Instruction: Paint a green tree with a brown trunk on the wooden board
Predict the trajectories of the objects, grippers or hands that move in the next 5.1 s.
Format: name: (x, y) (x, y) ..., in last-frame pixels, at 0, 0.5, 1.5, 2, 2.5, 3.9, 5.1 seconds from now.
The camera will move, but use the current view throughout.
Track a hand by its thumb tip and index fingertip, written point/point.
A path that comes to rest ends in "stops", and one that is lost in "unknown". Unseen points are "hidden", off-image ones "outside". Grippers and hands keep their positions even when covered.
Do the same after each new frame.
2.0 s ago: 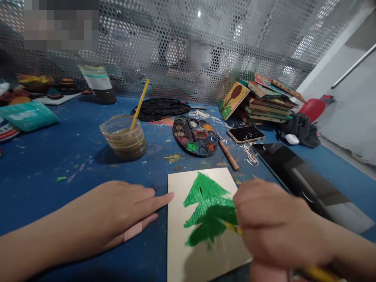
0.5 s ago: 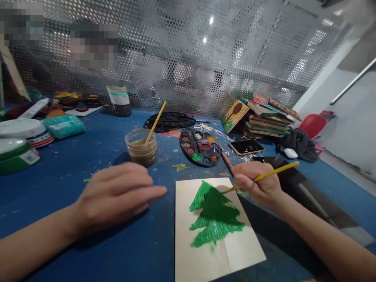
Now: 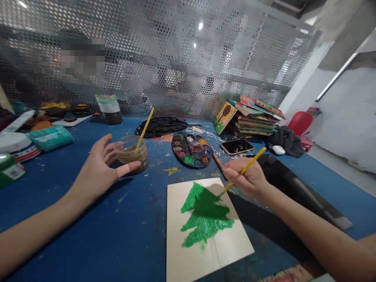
yellow paintbrush: (242, 172) (212, 131) (132, 147) (145, 155) (152, 186) (231, 143) (250, 141)
clear plastic water cup: (132, 154) (137, 162) (144, 172) (145, 170) (142, 173) (130, 158) (131, 157)
yellow paintbrush: (145, 129) (147, 137) (134, 129) (116, 151) (118, 155) (97, 145) (96, 145)
left hand: (139, 157)/(116, 136) (140, 162)/(138, 154) (147, 172)/(147, 166) (147, 171)/(149, 163) (144, 165)/(148, 162) (134, 164)/(112, 163) (152, 194)/(144, 199)
right hand: (224, 169)/(238, 183) (199, 125)/(209, 133) (108, 155)/(125, 167) (113, 152)/(147, 170) (134, 186)/(145, 182) (223, 136)/(227, 148) (243, 127)/(242, 143)

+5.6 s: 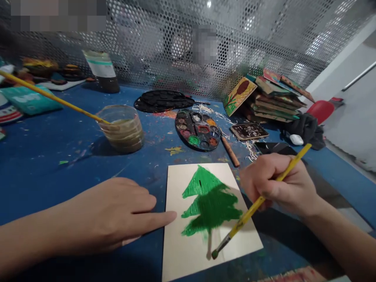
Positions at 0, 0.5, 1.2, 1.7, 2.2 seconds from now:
yellow paintbrush: (263, 199) (262, 202) (271, 194) (272, 204) (271, 184)
right hand: (258, 190)/(261, 200) (254, 202)/(261, 210) (261, 195)/(263, 206) (257, 205)/(267, 213) (259, 177)/(264, 191)

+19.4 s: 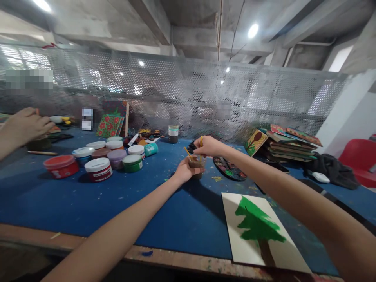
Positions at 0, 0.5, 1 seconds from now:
yellow paintbrush: (201, 144) (207, 162) (213, 157)
right hand: (193, 150)/(197, 150) (202, 165)/(203, 171) (216, 162)/(222, 168)

